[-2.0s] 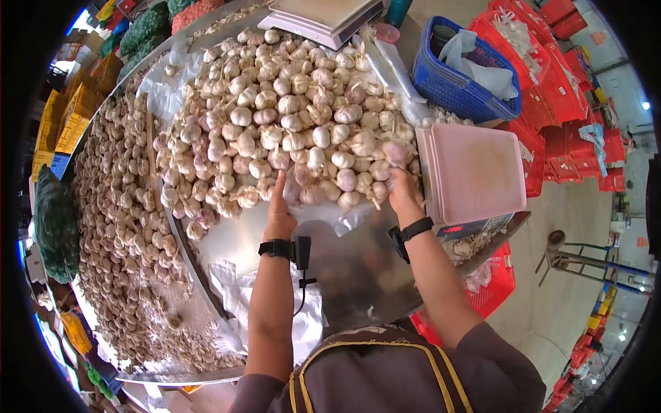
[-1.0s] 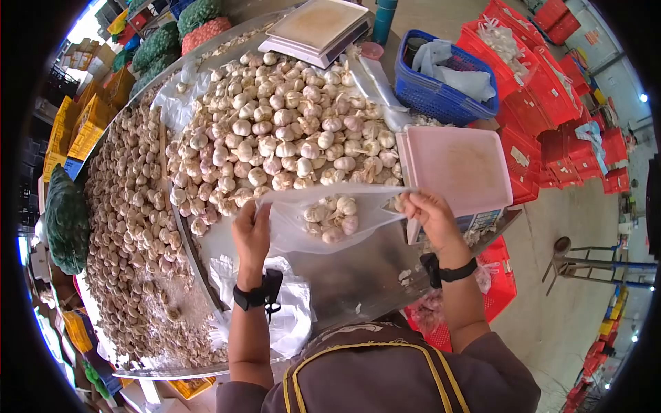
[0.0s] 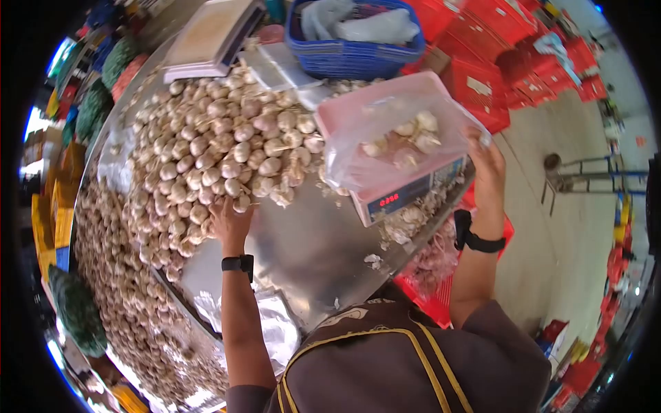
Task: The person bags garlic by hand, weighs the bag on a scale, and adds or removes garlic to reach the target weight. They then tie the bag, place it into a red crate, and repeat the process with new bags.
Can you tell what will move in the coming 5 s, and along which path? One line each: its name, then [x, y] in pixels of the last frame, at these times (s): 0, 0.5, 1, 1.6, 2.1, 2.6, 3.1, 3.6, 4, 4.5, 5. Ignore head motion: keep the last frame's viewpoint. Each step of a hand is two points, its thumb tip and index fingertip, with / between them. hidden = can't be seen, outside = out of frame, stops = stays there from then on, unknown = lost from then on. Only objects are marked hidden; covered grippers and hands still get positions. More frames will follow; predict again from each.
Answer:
clear plastic bag of garlic: [401, 142] [415, 141] [410, 138] [416, 139] [433, 128] [436, 132] [449, 128] [441, 123] [411, 133] [405, 136] [413, 134]
garlic bulb: [238, 204] [327, 234] hidden hidden hidden hidden hidden hidden hidden hidden hidden
garlic bulb: hidden hidden hidden [237, 190] [477, 189] [389, 133] hidden hidden hidden hidden hidden
garlic bulb: hidden hidden hidden hidden hidden hidden hidden hidden hidden [227, 184] [292, 146]
left hand: [254, 210]/[234, 198] [337, 246]/[332, 235] [351, 167]/[346, 153] [252, 187]/[240, 187] [476, 204]/[483, 169] [397, 139]/[390, 119] [404, 154]/[394, 126] [434, 151]/[432, 140] [438, 181]/[434, 177] [248, 186]/[236, 174] [303, 150]/[289, 135]
right hand: [474, 143]/[470, 131] [472, 147]/[467, 137] [471, 144]/[463, 138] [460, 128]/[456, 119] [478, 128]/[469, 124] [496, 138]/[482, 133] [494, 142]/[480, 138] [490, 146]/[477, 143] [482, 146]/[474, 141] [473, 134]/[470, 126] [474, 130]/[470, 125]

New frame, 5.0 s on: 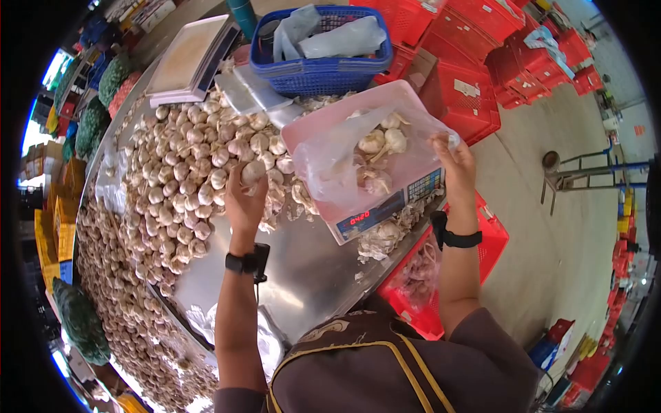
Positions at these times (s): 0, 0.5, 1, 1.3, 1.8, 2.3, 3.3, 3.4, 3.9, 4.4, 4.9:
clear plastic bag of garlic: [372, 153] [392, 164] outside [208, 366] [206, 362] [198, 367] [217, 367] [273, 329] [371, 329] [358, 353] hidden
clear plastic bag of garlic: hidden hidden hidden hidden hidden hidden hidden hidden [238, 331] [197, 363] [212, 351]
stack of white plastic bags: [248, 336] [248, 336] [248, 336] [248, 336] [248, 336] [248, 336] [248, 336] [248, 336] [248, 336] [245, 338] [269, 299]
left hand: [264, 177]/[251, 163] [335, 209]/[333, 189] [183, 325]/[180, 326] [238, 335]/[219, 315] [231, 351]/[232, 348] [221, 372]/[231, 370] [232, 363]/[234, 359] [236, 351]/[234, 346] [262, 342]/[258, 342] [183, 376]/[184, 359] [179, 370]/[183, 355]
right hand: [438, 143]/[435, 136] [450, 135]/[440, 134] [386, 217]/[327, 204] [253, 314]/[244, 313] [240, 285]/[231, 290] [234, 281]/[223, 279] [266, 319]/[268, 314] [322, 305]/[323, 306] [391, 305]/[399, 286] [221, 360]/[191, 346] [249, 355]/[237, 344]

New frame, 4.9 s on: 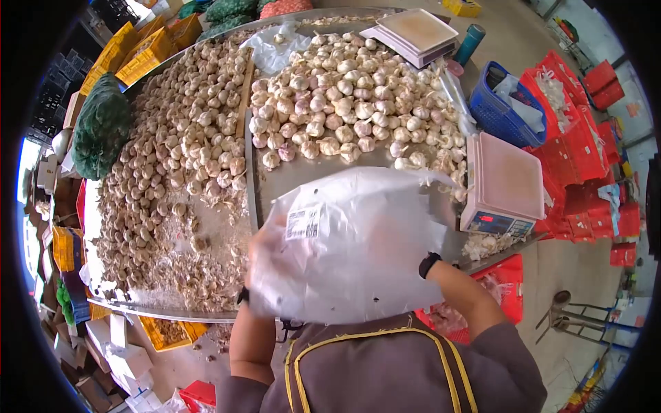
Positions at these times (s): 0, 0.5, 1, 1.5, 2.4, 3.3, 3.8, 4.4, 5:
clear plastic bag of garlic: [330, 237] [326, 231] [332, 232] [306, 237] [321, 235] [298, 228] [291, 230] [315, 190] [332, 123]
stack of white plastic bags: [377, 237] [406, 235] stops
left hand: [266, 231]/[287, 219] [283, 219]/[289, 216] [290, 217]/[296, 220] [273, 221]/[270, 216] [312, 181]/[315, 153] [248, 235]/[248, 235] [248, 228]/[259, 222] [279, 179]/[277, 156] [305, 111]/[309, 120]
right hand: [362, 266]/[348, 251] [358, 227]/[352, 230] [360, 226]/[365, 231] [351, 223]/[338, 219] [350, 207]/[338, 205] [356, 207]/[346, 208] [365, 201]/[363, 208] [369, 159]/[367, 153] [367, 103]/[365, 107]

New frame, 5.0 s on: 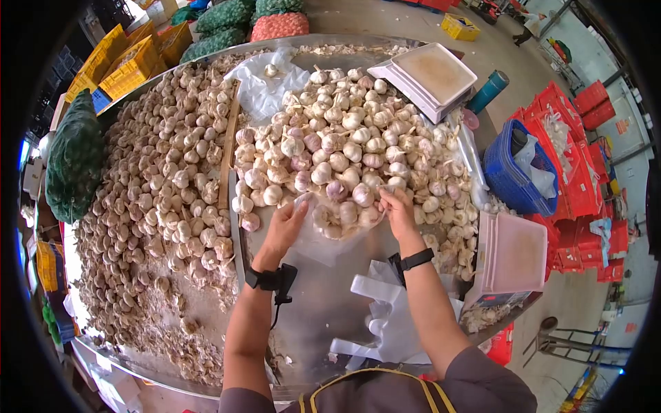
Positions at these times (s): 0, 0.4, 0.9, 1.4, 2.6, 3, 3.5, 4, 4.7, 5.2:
clear plastic bag of garlic: [341, 217] [344, 258] [352, 301] [356, 303] [532, 265] [527, 262] [528, 261] [527, 261] [534, 260] [531, 264]
garlic bulb: hidden hidden hidden hidden hidden hidden [429, 242] [500, 287] hidden hidden
garlic bulb: hidden hidden hidden hidden hidden hidden hidden hidden [540, 273] [508, 313]
left hand: [307, 204]/[311, 210] [279, 266]/[279, 264] [294, 274]/[283, 249] [306, 234]/[301, 215] [529, 261]/[545, 236] [541, 269]/[543, 260] [428, 258]/[434, 232] [506, 282]/[504, 279] [536, 289]/[542, 280] [513, 321]/[511, 306]
right hand: [384, 189]/[380, 192] [431, 245]/[422, 243] [418, 312]/[411, 311] [425, 325]/[417, 322] [591, 303]/[591, 288] [569, 285]/[572, 274] [564, 291]/[571, 281] [563, 290]/[570, 281] [568, 294]/[572, 282] [566, 299]/[572, 285]

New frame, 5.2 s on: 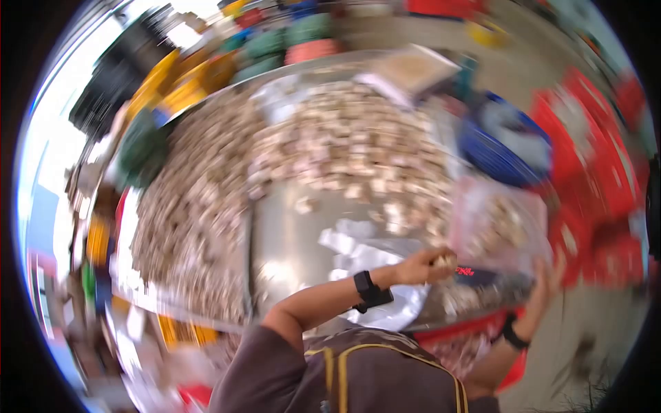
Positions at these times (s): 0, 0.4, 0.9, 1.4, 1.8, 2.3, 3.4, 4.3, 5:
clear plastic bag of garlic: [501, 225] [497, 226] [497, 226] [504, 225] [498, 232] [497, 222] [505, 230] [344, 294] [332, 275]
left hand: [448, 272]/[453, 258] [192, 309]/[195, 306] [223, 242]/[226, 237] [474, 254]/[494, 244] [401, 198]/[404, 190] [407, 226]/[403, 198] [476, 242]/[483, 225] [337, 292]/[358, 265] [301, 311]/[302, 311]
right hand: [541, 262]/[555, 247] [534, 251]/[551, 245] [534, 284]/[564, 277] [535, 259]/[544, 257] [546, 261]/[539, 259] [539, 258]/[536, 255] [552, 252]/[546, 248] [340, 289]/[331, 290] [381, 245]/[372, 240]

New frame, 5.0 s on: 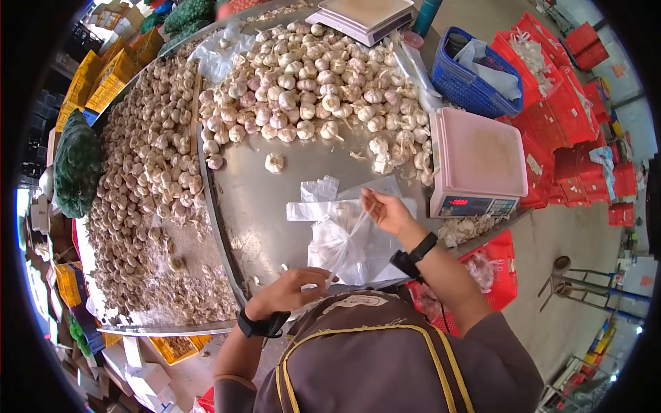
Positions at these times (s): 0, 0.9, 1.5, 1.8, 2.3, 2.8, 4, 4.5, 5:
clear plastic bag of garlic: [339, 235] [335, 229] [328, 248] [327, 236] [470, 262] [476, 276] stops
empty clear plastic bag with label: hidden hidden hidden hidden hidden [401, 240] [358, 243] [324, 261] [306, 209]
left hand: [323, 290]/[323, 288] [303, 267]/[296, 285] [343, 277]/[330, 285] [357, 271]/[349, 279] [406, 288]/[420, 277] [386, 279]/[391, 274] [351, 248]/[351, 250] [309, 250]/[311, 252] [256, 205]/[272, 198]
right hand: [378, 190]/[366, 187] [381, 201]/[368, 197] [367, 226]/[357, 225] [373, 226]/[369, 213] [487, 293]/[494, 284] [398, 233]/[407, 225] [357, 240]/[370, 209] [324, 257]/[318, 233] [353, 213]/[322, 196]

